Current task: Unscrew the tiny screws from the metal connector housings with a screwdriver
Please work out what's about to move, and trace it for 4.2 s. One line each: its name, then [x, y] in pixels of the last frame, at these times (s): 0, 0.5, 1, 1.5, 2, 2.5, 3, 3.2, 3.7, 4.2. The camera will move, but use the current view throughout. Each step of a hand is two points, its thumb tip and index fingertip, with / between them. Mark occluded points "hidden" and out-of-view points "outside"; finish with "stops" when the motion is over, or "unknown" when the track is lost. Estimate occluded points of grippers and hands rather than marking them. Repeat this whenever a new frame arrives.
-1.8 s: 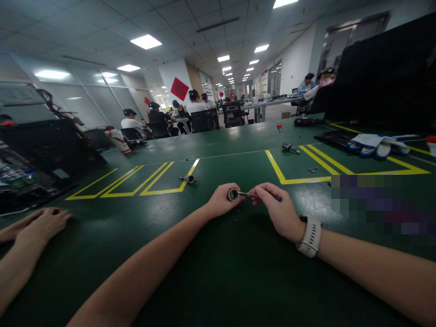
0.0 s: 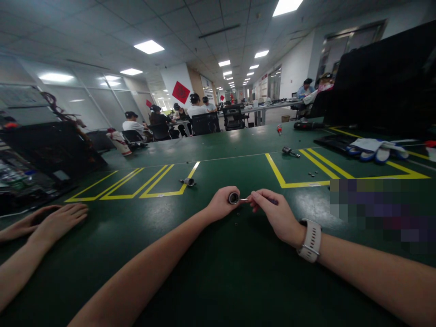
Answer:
purple-handled screwdriver: [258, 201] [258, 199] [258, 199] [258, 200] [258, 201] [258, 200] [259, 201] [260, 201] [258, 207] [264, 191]
right hand: [252, 193]/[247, 201] [255, 189]/[253, 198] [254, 188]/[251, 196] [257, 189]/[255, 198] [256, 190]/[256, 198] [258, 189]/[256, 198] [259, 189]/[257, 198] [259, 189]/[258, 200] [253, 195]/[252, 208] [263, 182]/[262, 190]

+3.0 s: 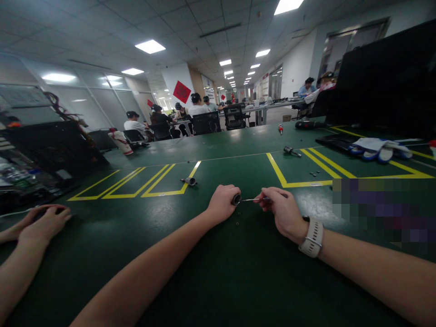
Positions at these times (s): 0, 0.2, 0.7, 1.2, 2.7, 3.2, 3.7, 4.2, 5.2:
metal connector housing: [236, 199] [236, 199] [235, 197] [230, 194] [214, 220] [217, 224] [221, 229] [233, 219] [265, 252]
purple-handled screwdriver: [261, 200] [261, 201] [260, 206] [266, 190] [231, 211] [247, 270] [288, 246] [297, 252] [303, 249]
left hand: [238, 199]/[238, 201] [238, 199]/[238, 200] [239, 198]/[237, 198] [242, 197]/[235, 196] [214, 189]/[218, 195] [222, 214]/[222, 219] [220, 237]/[231, 222] [240, 229]/[239, 213] [274, 272]/[272, 247]
right hand: [261, 189]/[259, 198] [261, 189]/[260, 199] [254, 195]/[254, 207] [265, 181]/[264, 189] [224, 219]/[224, 215] [254, 305]/[241, 285] [279, 245]/[274, 253] [281, 235]/[292, 261] [289, 234]/[298, 260]

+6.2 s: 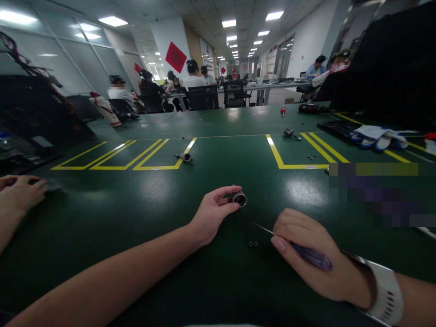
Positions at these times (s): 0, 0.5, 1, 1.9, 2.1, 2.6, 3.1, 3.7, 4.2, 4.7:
metal connector housing: [239, 200] [239, 202] [238, 203] [240, 206] [240, 206] [239, 205] [239, 206] stops
purple-handled screwdriver: [290, 243] [272, 235] [271, 235] [291, 243] [292, 241] [293, 236] [286, 217] [273, 236] [268, 242] [261, 239]
tiny round screw: [250, 224] [243, 206] [241, 207] [250, 231] [250, 231] [255, 234] [254, 230] [240, 209] hidden hidden
left hand: [240, 205]/[241, 188] [241, 210]/[243, 191] [241, 210]/[242, 192] [244, 217]/[245, 195] [243, 217]/[245, 196] [242, 214]/[244, 194] [241, 215]/[244, 195] [240, 213]/[242, 194] [240, 213]/[243, 201] [240, 212]/[243, 199]
right hand: [276, 242]/[277, 255] [268, 241]/[254, 235] [268, 239]/[255, 237] [286, 237]/[283, 256] [287, 232]/[287, 256] [280, 219]/[287, 250] [277, 195]/[277, 222] [270, 242]/[264, 250] [263, 246]/[257, 252] [259, 249]/[259, 259]

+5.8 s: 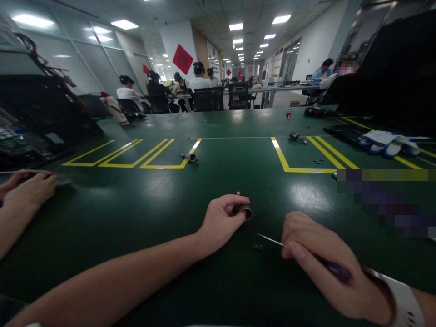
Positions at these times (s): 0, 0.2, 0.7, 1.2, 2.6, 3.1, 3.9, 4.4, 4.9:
purple-handled screwdriver: [300, 253] [302, 242] [301, 243] [298, 237] [284, 238] [284, 238] [284, 239] [285, 239] [282, 237]
tiny round screw: [255, 246] [255, 246] [255, 246] [255, 243] [246, 213] [245, 213] hidden hidden hidden
right hand: [294, 247]/[290, 268] [293, 223]/[297, 256] [286, 225]/[293, 259] [284, 218]/[287, 249] [278, 240]/[270, 246] [276, 238]/[270, 247] [278, 238]/[271, 248] [278, 239]/[269, 246] [276, 239]/[265, 244]

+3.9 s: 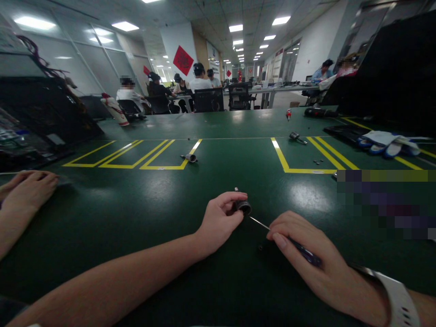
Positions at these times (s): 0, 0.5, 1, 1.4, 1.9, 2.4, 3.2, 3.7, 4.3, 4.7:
purple-handled screwdriver: [284, 240] [284, 240] [281, 237] [279, 239] [278, 240] [278, 240] [304, 239] [305, 241] [285, 242] [282, 242]
tiny round screw: [261, 248] [261, 248] [261, 248] [261, 248] [261, 248] [261, 248] [261, 248] [265, 247] [248, 209] hidden
right hand: [277, 239]/[270, 248] [278, 239]/[269, 246] [275, 239]/[265, 244] [272, 242]/[263, 244] [272, 245]/[262, 246] [270, 244]/[259, 242] [293, 214]/[302, 251] [288, 220]/[300, 255] [281, 246]/[273, 253] [276, 246]/[269, 251]

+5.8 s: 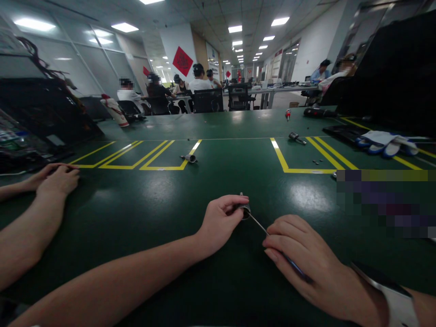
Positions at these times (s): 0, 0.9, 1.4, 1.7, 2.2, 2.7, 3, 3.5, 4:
metal connector housing: [244, 212] [227, 164] [228, 170] stops
purple-handled screwdriver: [277, 246] [256, 165] [252, 178] [252, 178] [252, 179] [252, 175] stops
left hand: [246, 210]/[250, 202] [237, 170]/[230, 159] [237, 174]/[231, 175] [237, 173]/[231, 175] stops
right hand: [274, 252]/[266, 255] [256, 157]/[253, 161] [245, 175]/[242, 181] [246, 173]/[244, 183] [244, 176]/[242, 183] [250, 169]/[246, 176] stops

